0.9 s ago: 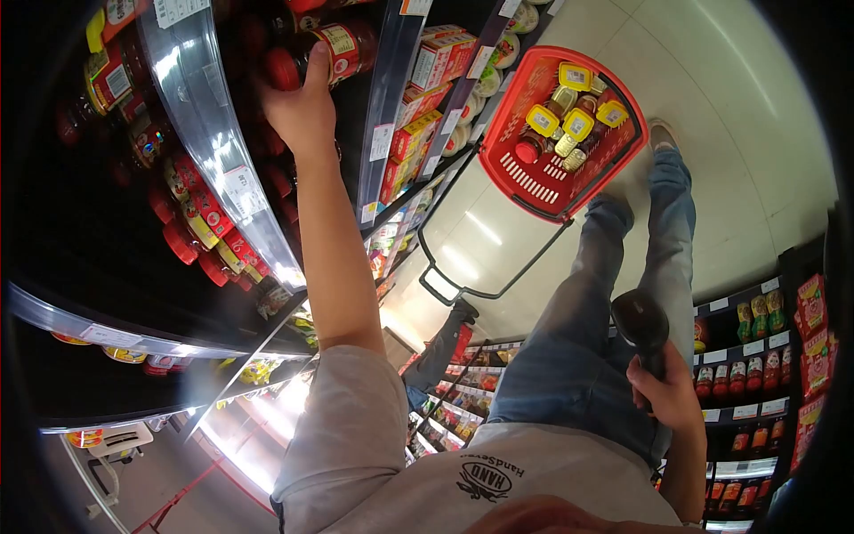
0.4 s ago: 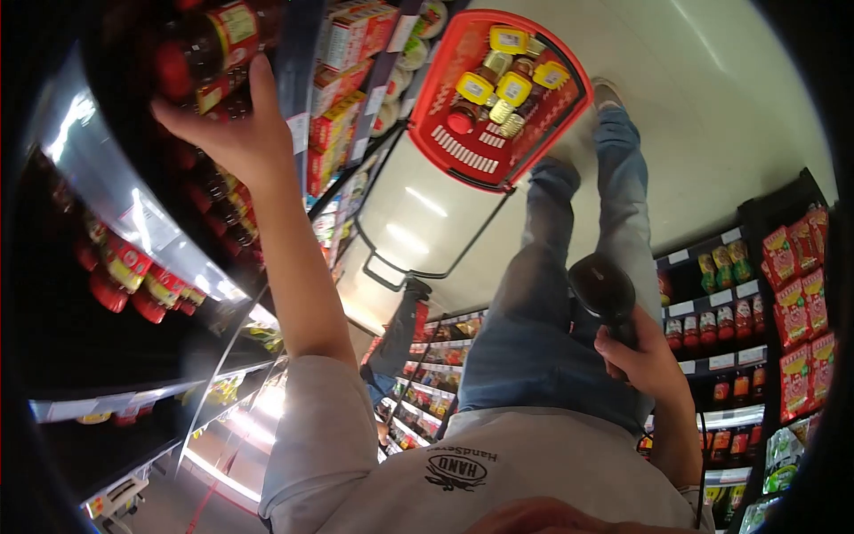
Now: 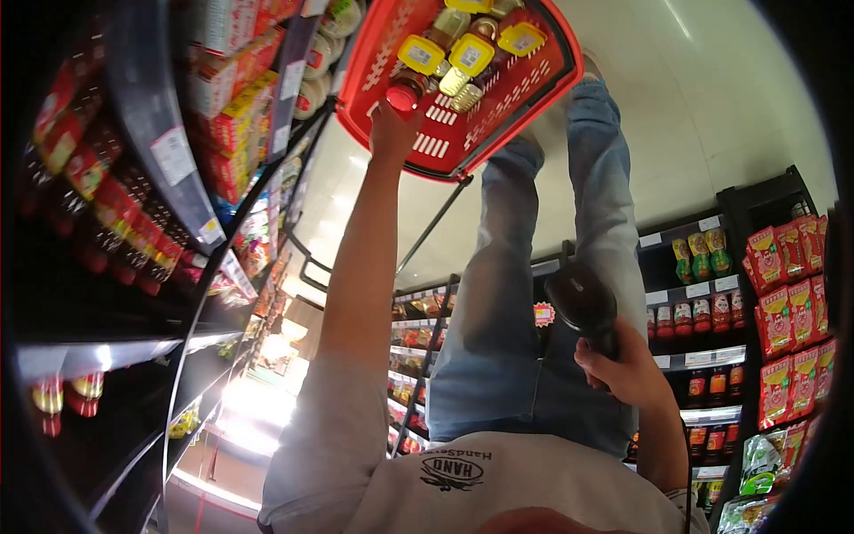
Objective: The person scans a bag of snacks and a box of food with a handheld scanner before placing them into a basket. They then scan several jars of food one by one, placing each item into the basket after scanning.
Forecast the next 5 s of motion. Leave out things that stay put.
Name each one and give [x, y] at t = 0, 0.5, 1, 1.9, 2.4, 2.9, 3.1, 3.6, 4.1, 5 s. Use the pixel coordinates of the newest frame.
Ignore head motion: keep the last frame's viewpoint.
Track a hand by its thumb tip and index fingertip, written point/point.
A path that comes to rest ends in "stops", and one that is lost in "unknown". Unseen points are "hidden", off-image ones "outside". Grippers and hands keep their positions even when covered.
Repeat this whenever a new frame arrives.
black handheld barcode scanner: [583, 306] [565, 302] [572, 417] [674, 421] [645, 415] [649, 389] [676, 380] [660, 393] [645, 386] [625, 375]
dark sauce jar with red lid: [407, 89] [391, 119] hidden hidden hidden hidden hidden hidden hidden hidden
left hand: [421, 111]/[384, 99] [420, 124]/[388, 97] [413, 332]/[381, 364] [324, 335]/[205, 468] [341, 377]/[303, 468] [277, 197]/[225, 166] unknown
right hand: [578, 357]/[578, 323] [558, 353]/[559, 319] [582, 463]/[608, 429] [653, 475]/[687, 438] [630, 465]/[656, 428] [632, 437]/[655, 399] [655, 433]/[676, 391] [642, 445]/[664, 404] [630, 444]/[648, 398] [616, 434]/[631, 388]

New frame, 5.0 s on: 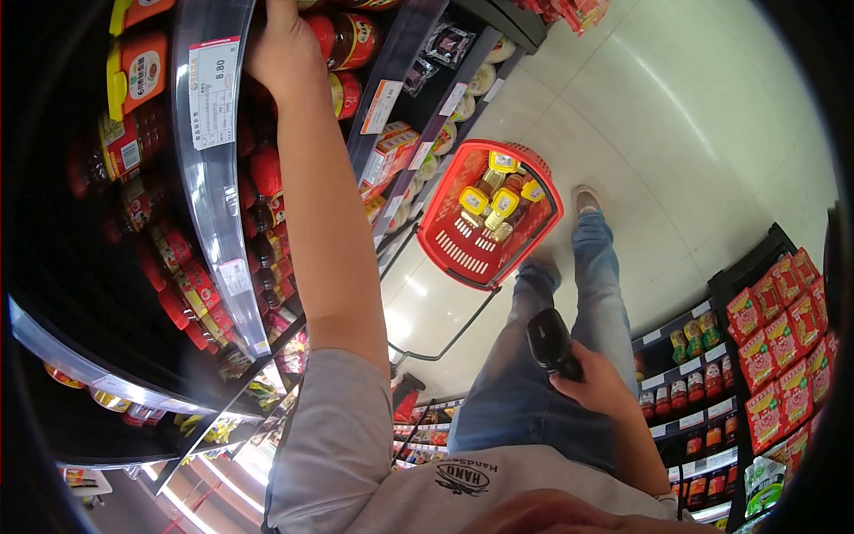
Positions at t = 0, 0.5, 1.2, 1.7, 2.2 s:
black handheld barcode scanner: [551, 344] [542, 348] [530, 353] [488, 422] hidden

